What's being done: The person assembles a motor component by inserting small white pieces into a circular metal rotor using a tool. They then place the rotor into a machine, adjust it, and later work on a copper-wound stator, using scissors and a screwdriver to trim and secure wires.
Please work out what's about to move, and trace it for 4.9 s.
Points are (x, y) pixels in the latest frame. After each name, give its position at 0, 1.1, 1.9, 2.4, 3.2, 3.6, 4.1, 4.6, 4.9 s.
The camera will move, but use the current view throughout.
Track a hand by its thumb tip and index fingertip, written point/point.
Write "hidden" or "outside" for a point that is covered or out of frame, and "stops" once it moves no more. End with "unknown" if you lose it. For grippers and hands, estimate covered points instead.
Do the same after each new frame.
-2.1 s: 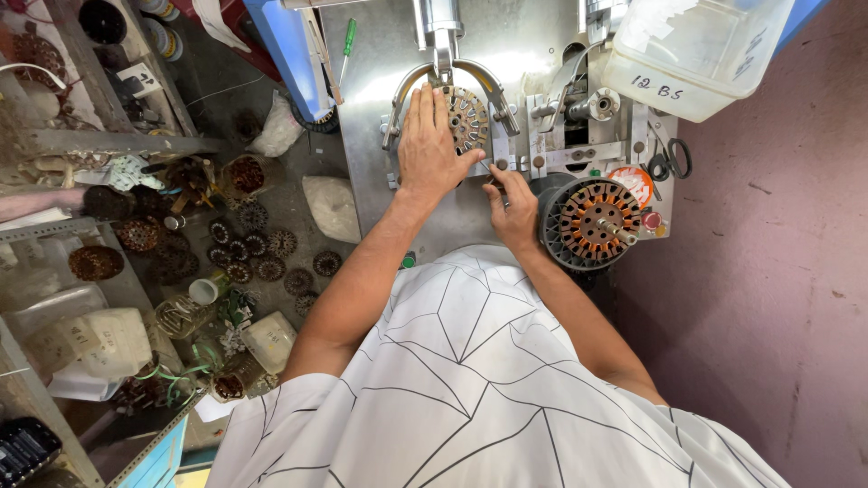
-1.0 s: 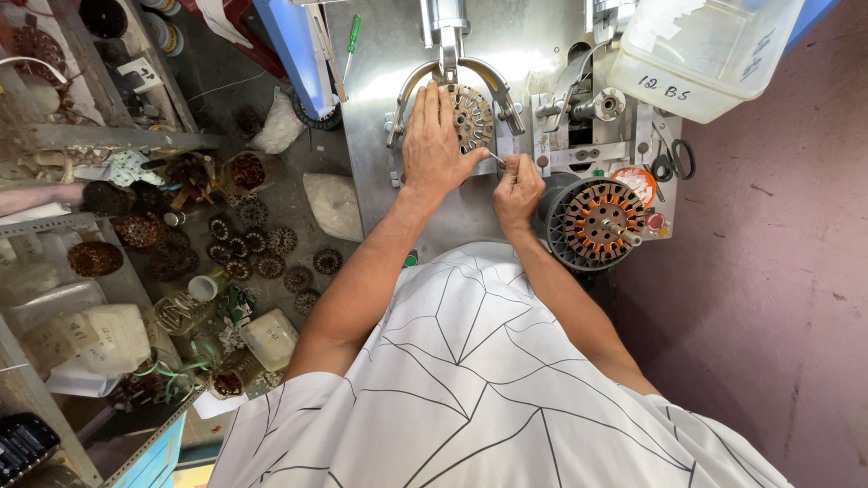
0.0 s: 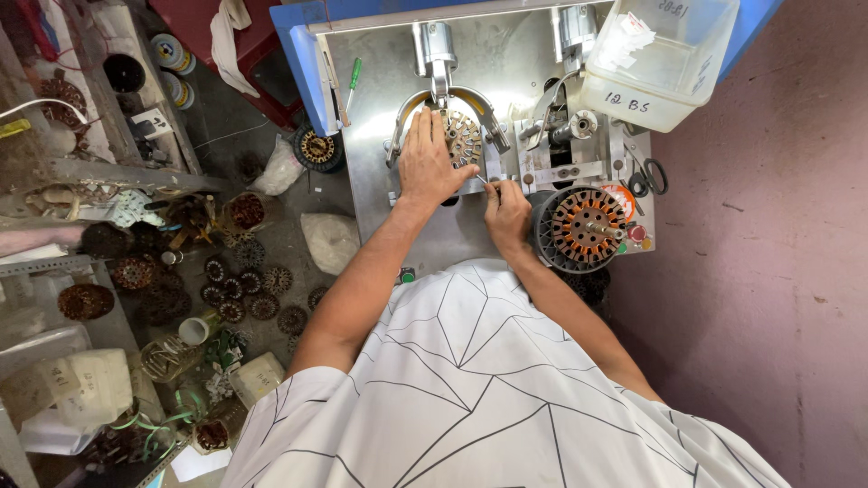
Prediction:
silver hex key: (484, 182) (472, 229) (452, 217) stops
unwound rotor with white inserts: (450, 141) (431, 127) (431, 127) (431, 127) (431, 127) (431, 127) (438, 141) (437, 112) (437, 112)
left hand: (476, 171)/(434, 110) (422, 160)/(426, 151) (399, 256)/(378, 254) (401, 266)/(392, 249) (382, 262)/(374, 249) (388, 257)/(377, 239) (462, 178)/(434, 131) (421, 218)/(405, 202) (397, 254)/(383, 242)
right hand: (488, 185)/(492, 188) (485, 237)/(501, 224) (453, 209)/(438, 204) (457, 213)/(444, 209) (461, 210)/(450, 206) (460, 206)/(451, 203) (454, 194)/(451, 189) (462, 190)/(454, 185) (455, 204)/(446, 202)

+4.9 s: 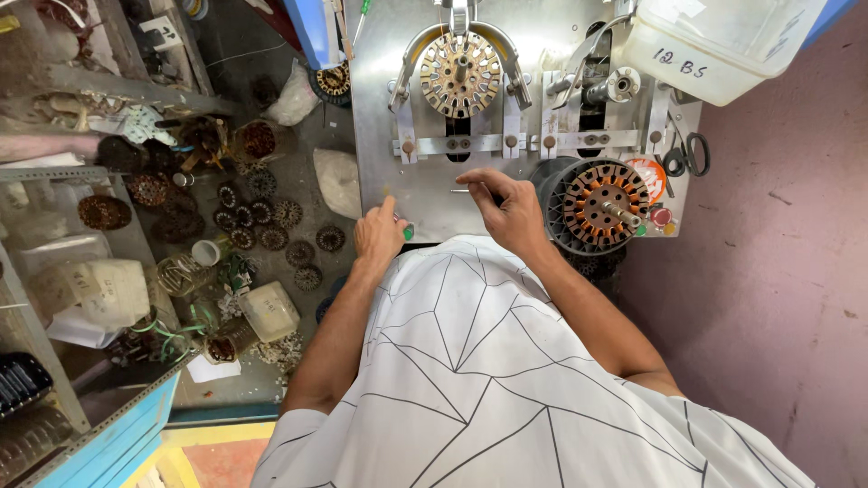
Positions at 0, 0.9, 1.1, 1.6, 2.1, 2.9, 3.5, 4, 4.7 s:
left hand: (406, 223)/(392, 209) (400, 231)/(390, 219) (401, 231)/(394, 220) (412, 218)/(399, 209) (472, 175)/(478, 176) (465, 207)/(464, 205) (416, 203)/(415, 202) (334, 397)/(333, 377) (422, 273)/(438, 241)
right hand: (473, 184)/(463, 180) (488, 203)/(478, 199) (502, 219)/(491, 215) (505, 229)/(496, 218) (487, 210)/(476, 206) (514, 42)/(512, 45) (516, 65)/(517, 70) (529, 29)/(528, 43) (519, 51)/(524, 72)

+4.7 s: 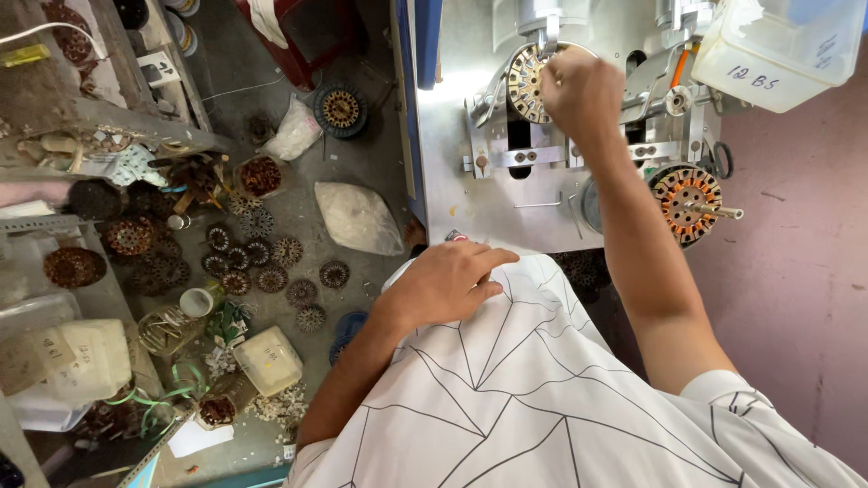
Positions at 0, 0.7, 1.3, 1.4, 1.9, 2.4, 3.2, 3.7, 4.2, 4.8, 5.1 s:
silver hex key: (538, 205) (538, 205) (538, 205) (531, 209) (540, 176) (534, 174) (529, 174) (525, 176) (533, 170) (520, 173) (525, 175)
left hand: (499, 292)/(513, 258) (498, 266)/(503, 240) (492, 263)/(497, 244) (498, 249)/(501, 231) (527, 159)/(527, 152) (508, 130)/(509, 125) (509, 128)/(510, 127) (507, 124)/(510, 127) (509, 130)/(511, 132) (510, 129)/(515, 135) (521, 139)/(524, 142)
right hand: (560, 69)/(564, 89) (586, 76)/(581, 84) (536, 178)/(538, 176) (532, 216)/(536, 207) (534, 177)/(536, 179) (523, 180)/(527, 170) (529, 169)/(520, 171) (540, 162)/(526, 176) (535, 176)/(534, 176) (530, 171)/(519, 179) (531, 179)/(523, 188)

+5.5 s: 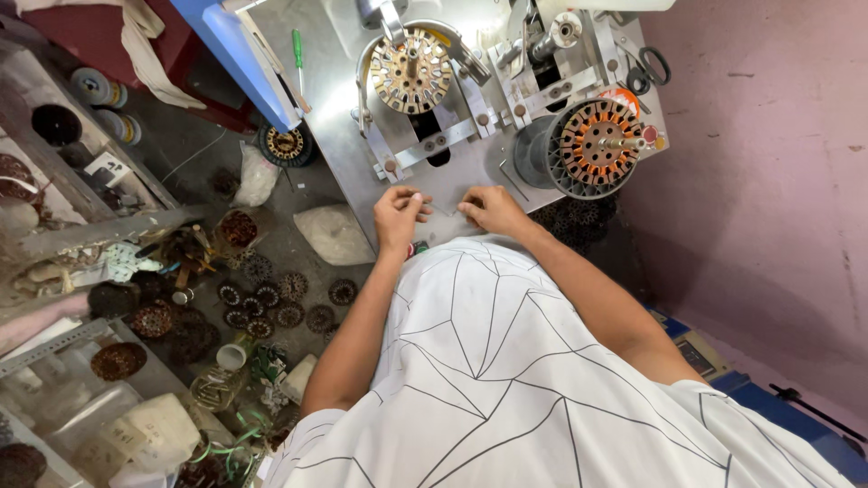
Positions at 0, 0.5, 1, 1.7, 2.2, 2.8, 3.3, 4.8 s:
silver hex key: (437, 209) (351, 196) (356, 179) stops
copper-wound stator with shaft: (598, 142) (598, 142) (598, 142) (649, 117) (635, 112) (608, 140) (494, 189) (489, 214)
dark grey plastic spool stand: (559, 152) (559, 152) (559, 152) (584, 136) (578, 135) (563, 147) (476, 190) (489, 189)
left hand: (417, 196)/(417, 193) (328, 182)/(327, 182) (375, 185)/(373, 189) (598, 145)/(596, 125) (582, 152)/(557, 107) (570, 158)/(540, 120) (476, 195)/(449, 167) (512, 215)/(491, 176)
right hand: (462, 203)/(465, 207) (484, 192)/(492, 177) (483, 184)/(492, 180) (510, 222)/(507, 214) (592, 189)/(592, 164) (597, 166)/(592, 130) (508, 204)/(507, 176) (543, 196)/(544, 194)

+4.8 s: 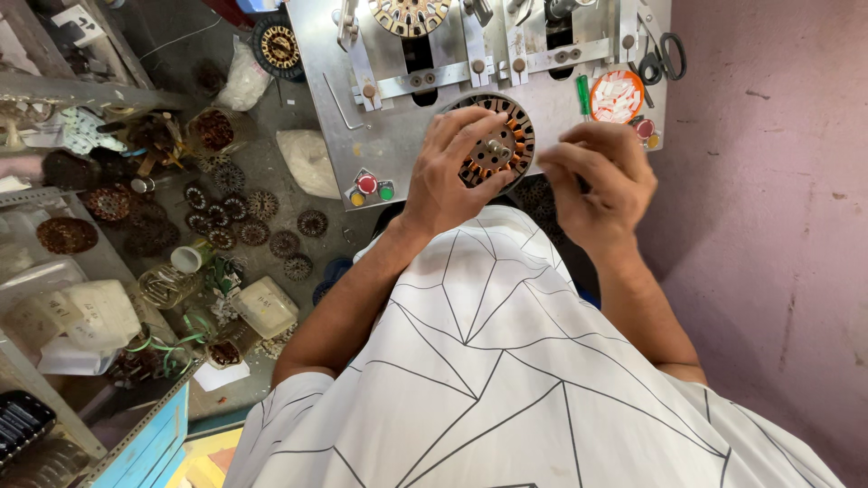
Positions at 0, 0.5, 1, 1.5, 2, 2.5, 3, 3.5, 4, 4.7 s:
copper-wound stator with shaft: (490, 144) (495, 137) (513, 153) (491, 156) (504, 147) (508, 138) (516, 140) (526, 136) (517, 138) (510, 140)
left hand: (508, 174)/(499, 120) (534, 156)/(515, 115) (492, 164)/(489, 153) (436, 158)/(437, 154) (307, 196)/(298, 190) (481, 145)/(483, 105) (468, 146)/(467, 139) (404, 195)/(402, 188) (476, 169)/(478, 165) (462, 145)/(460, 148)
right hand: (549, 157)/(552, 152) (660, 322)/(674, 329) (554, 207)/(611, 48) (495, 207)/(504, 100) (499, 197)/(512, 96) (486, 199)/(509, 97) (488, 187)/(512, 118) (497, 164)/(487, 155) (478, 196)/(475, 195) (514, 154)/(518, 145)

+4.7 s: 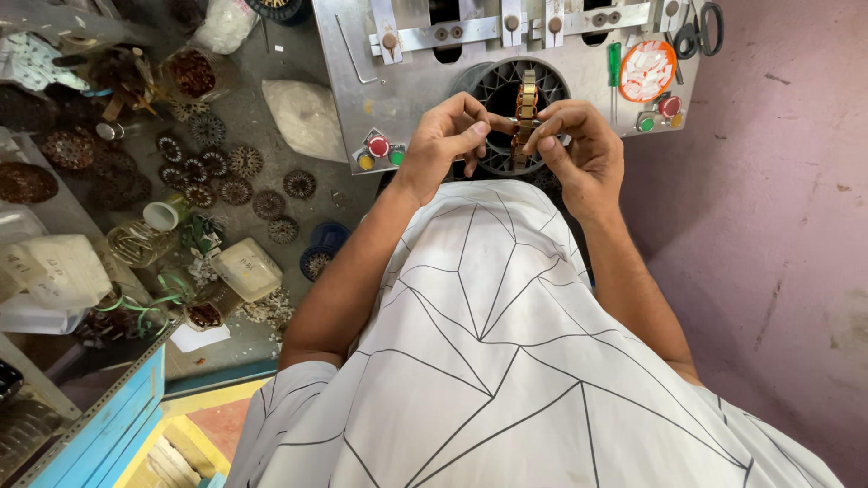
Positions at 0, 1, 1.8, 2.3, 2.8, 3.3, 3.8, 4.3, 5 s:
copper-wound stator with shaft: (525, 118) (543, 112) (580, 114) (574, 116) stops
left hand: (482, 124)/(480, 127) (560, 132)/(559, 131) (582, 140)/(579, 138) (576, 142)/(572, 137) (578, 146)/(578, 139) (575, 151)/(571, 143) stops
right hand: (541, 139)/(546, 129) (603, 126)/(603, 118) (643, 100)/(670, 90) (593, 137)/(598, 129) (595, 152)/(598, 141) (596, 144)/(601, 136) (590, 151)/(594, 144) stops

